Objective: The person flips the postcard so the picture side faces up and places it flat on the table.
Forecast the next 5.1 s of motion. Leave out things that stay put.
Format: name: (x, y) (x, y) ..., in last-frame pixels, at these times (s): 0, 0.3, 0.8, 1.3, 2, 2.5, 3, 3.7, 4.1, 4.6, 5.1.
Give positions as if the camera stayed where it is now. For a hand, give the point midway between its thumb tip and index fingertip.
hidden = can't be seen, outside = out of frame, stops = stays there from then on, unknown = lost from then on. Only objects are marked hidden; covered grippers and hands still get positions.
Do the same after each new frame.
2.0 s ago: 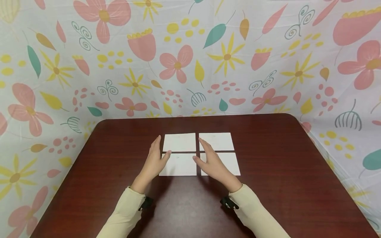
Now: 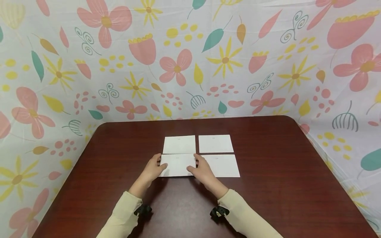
dark green postcard with white back: (177, 165) (177, 162) (177, 159) (177, 155) (177, 152) (177, 155) (177, 155) (178, 163) stops
left hand: (169, 159) (168, 158) (167, 156) (166, 153) (162, 149) (165, 153) (165, 153) (168, 160) stops
right hand: (197, 161) (199, 158) (201, 156) (201, 153) (203, 150) (200, 154) (201, 153) (202, 161) (201, 162) stops

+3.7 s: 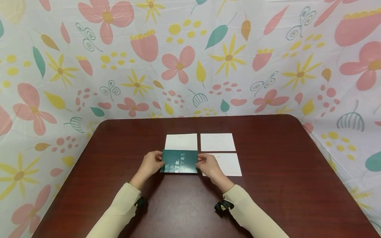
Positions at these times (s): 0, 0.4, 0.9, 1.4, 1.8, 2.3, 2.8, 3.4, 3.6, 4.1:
left hand: (169, 158) (170, 159) (170, 160) (170, 159) (169, 156) (169, 142) (172, 139) stops
right hand: (203, 160) (203, 161) (202, 162) (201, 163) (202, 157) (203, 142) (202, 141) (202, 142) (202, 141) (202, 137)

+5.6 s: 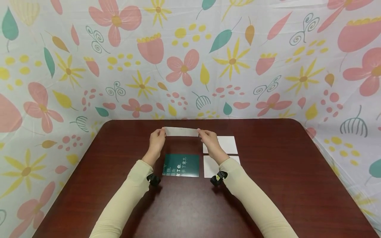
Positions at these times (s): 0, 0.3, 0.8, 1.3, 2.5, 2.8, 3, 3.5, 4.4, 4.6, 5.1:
white postcard with small text: (182, 132) (183, 133) (183, 133) (183, 135) (183, 142) stops
left hand: (171, 129) (172, 131) (174, 136) (173, 137) (175, 144) (172, 145) (173, 145) (176, 143) (203, 139) (207, 142) (207, 143)
right hand: (205, 130) (207, 131) (206, 135) (206, 135) (206, 142) (205, 142) (205, 142) (206, 141) (233, 136) (239, 138) (240, 141)

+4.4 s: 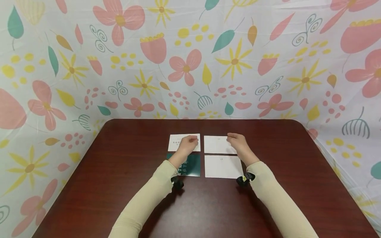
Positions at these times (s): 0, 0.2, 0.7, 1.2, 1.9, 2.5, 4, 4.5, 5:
white postcard with large gray text: (221, 145) (221, 145) (220, 144) (220, 145) (220, 139) (220, 135) (221, 139) (221, 142) (220, 142)
left hand: (204, 139) (208, 141) (209, 143) (209, 144) (209, 138) (210, 133) (211, 138) (211, 141) (212, 142)
right hand: (234, 136) (240, 138) (241, 141) (243, 141) (244, 135) (244, 130) (244, 136) (244, 139) (243, 141)

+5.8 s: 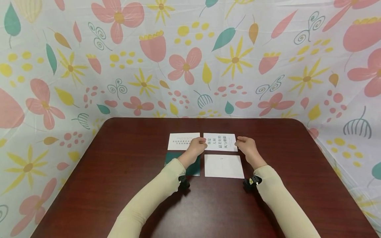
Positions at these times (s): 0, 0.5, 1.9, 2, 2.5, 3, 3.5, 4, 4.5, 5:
pink postcard with red text and white back: (224, 166) (224, 166) (224, 165) (224, 165) (224, 160) (223, 151) (224, 149) (225, 152) (225, 156) (222, 163)
left hand: (213, 143) (211, 150) (210, 157) (210, 157) (211, 153) (211, 144) (211, 146) (213, 150) (212, 155) (212, 163)
right hand: (244, 140) (248, 147) (249, 155) (248, 155) (249, 150) (251, 144) (253, 144) (251, 149) (249, 155) (246, 162)

